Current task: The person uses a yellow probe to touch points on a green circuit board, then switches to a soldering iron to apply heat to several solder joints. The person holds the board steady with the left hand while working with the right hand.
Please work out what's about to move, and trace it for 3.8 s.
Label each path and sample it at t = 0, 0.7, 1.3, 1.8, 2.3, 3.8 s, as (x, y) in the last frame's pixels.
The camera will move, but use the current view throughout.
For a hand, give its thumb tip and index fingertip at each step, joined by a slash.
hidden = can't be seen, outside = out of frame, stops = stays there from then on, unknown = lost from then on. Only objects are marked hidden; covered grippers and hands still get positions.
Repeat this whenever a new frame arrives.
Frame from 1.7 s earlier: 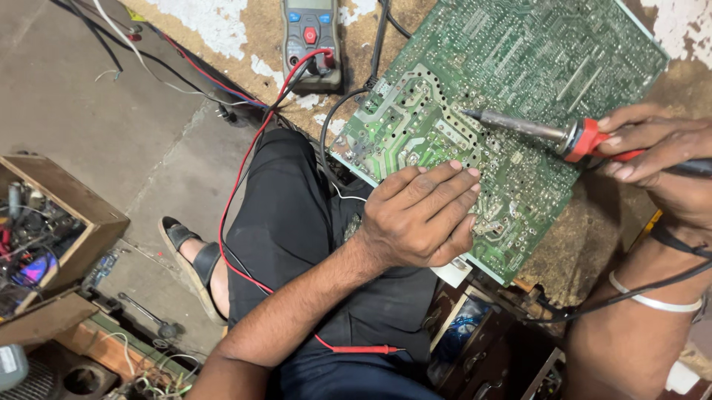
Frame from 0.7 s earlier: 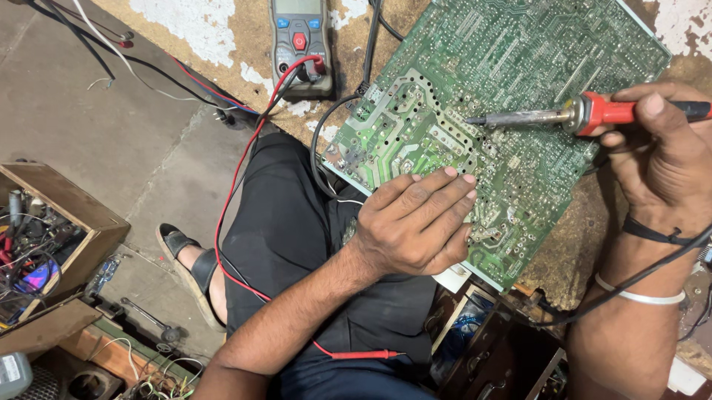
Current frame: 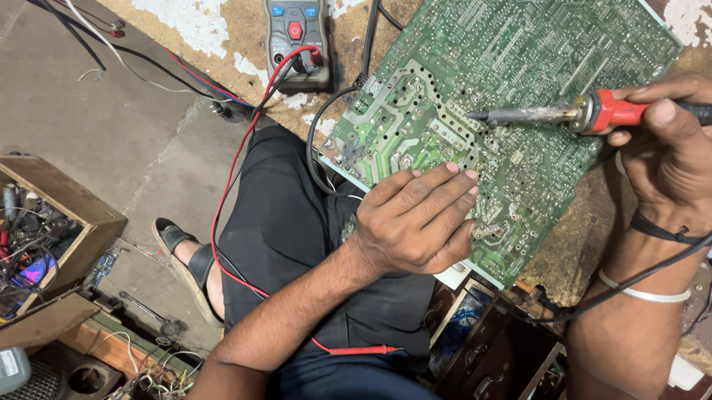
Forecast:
red and black soldering iron: (600, 112) (593, 112) (592, 108) (592, 108) (591, 114) (626, 116)
right hand: (655, 110)/(644, 120) (648, 114)/(639, 120) (647, 111)/(637, 117) (650, 111)/(639, 119) (648, 120)/(639, 124) (687, 104)/(672, 123)

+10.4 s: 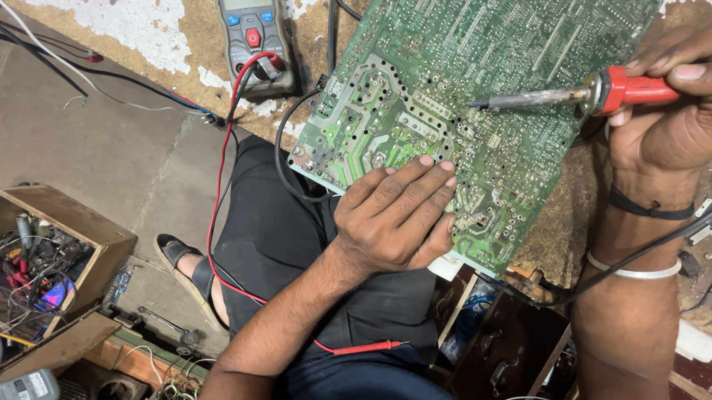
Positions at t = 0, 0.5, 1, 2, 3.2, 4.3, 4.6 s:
red and black soldering iron: (611, 91) (609, 90) (605, 89) (606, 89) (606, 100) outside outside
right hand: (683, 70)/(663, 91) (679, 69)/(662, 90) (677, 68)/(658, 90) (676, 71)/(658, 92) (687, 79)/(662, 107) outside outside

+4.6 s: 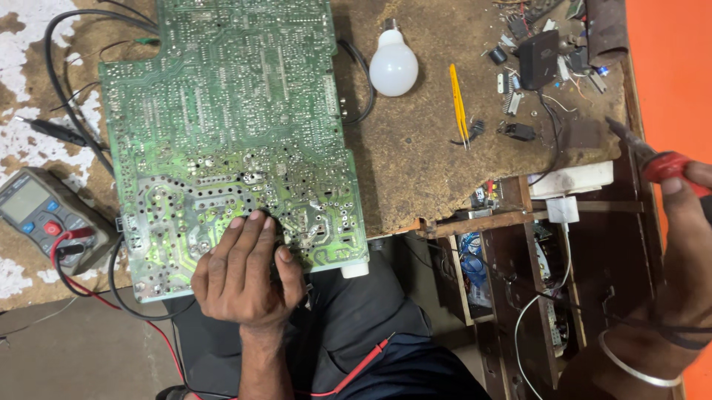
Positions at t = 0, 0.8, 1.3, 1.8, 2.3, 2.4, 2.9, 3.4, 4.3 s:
red and black soldering iron: (664, 167) hidden hidden (287, 44) (338, 66) (342, 68) (360, 69) (356, 65) (345, 71)
left hand: (276, 242)/(270, 222) (273, 248)/(258, 226) (273, 258)/(253, 235) (272, 258)/(254, 234) (274, 253)/(262, 225) stops

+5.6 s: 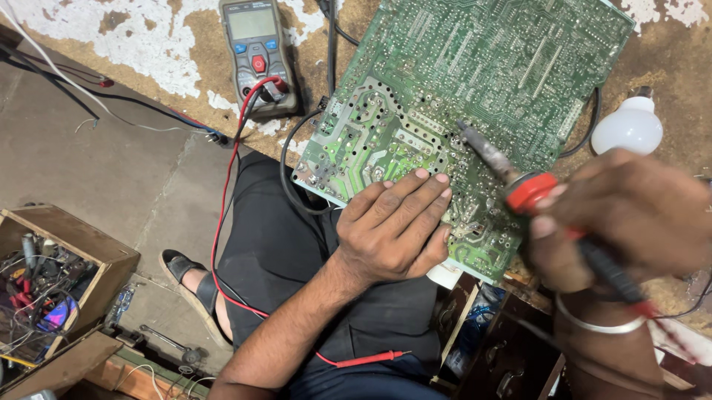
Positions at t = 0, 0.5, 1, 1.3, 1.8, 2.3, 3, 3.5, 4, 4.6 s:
red and black soldering iron: (532, 193) (596, 127) (589, 138) (587, 137) (592, 141) (591, 139) (590, 140) (598, 148) (588, 151) (586, 152)
right hand: (555, 209)/(562, 207) (632, 145)/(635, 125) (622, 165)/(620, 143) (615, 165)/(613, 143) (625, 166)/(634, 137) (625, 166)/(634, 143) (622, 165)/(627, 143) (634, 177)/(633, 158) (629, 179)/(626, 160) (626, 182)/(621, 163)

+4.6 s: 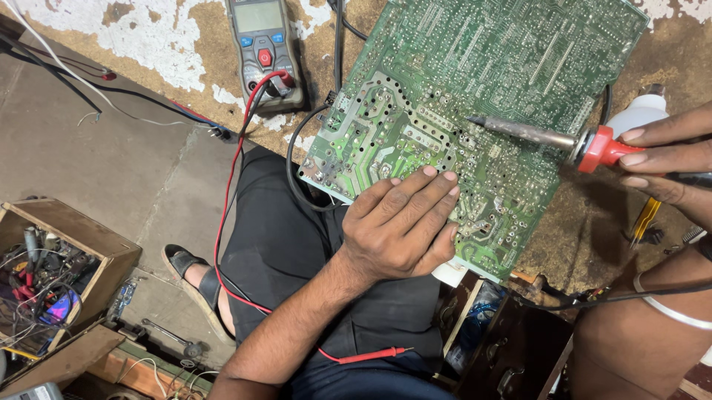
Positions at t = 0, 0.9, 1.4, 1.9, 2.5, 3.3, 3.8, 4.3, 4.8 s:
red and black soldering iron: (595, 150) (594, 148) (595, 136) (603, 116) (603, 103) (598, 100) (595, 98) (592, 99) (595, 104)
right hand: (636, 181)/(631, 162) (631, 180)/(628, 157) (629, 164)/(635, 139) (652, 120)/(649, 113) (657, 101)/(643, 106) (656, 96)/(633, 104) (653, 92)/(630, 102) (648, 91)/(624, 104) (655, 101)/(631, 110)

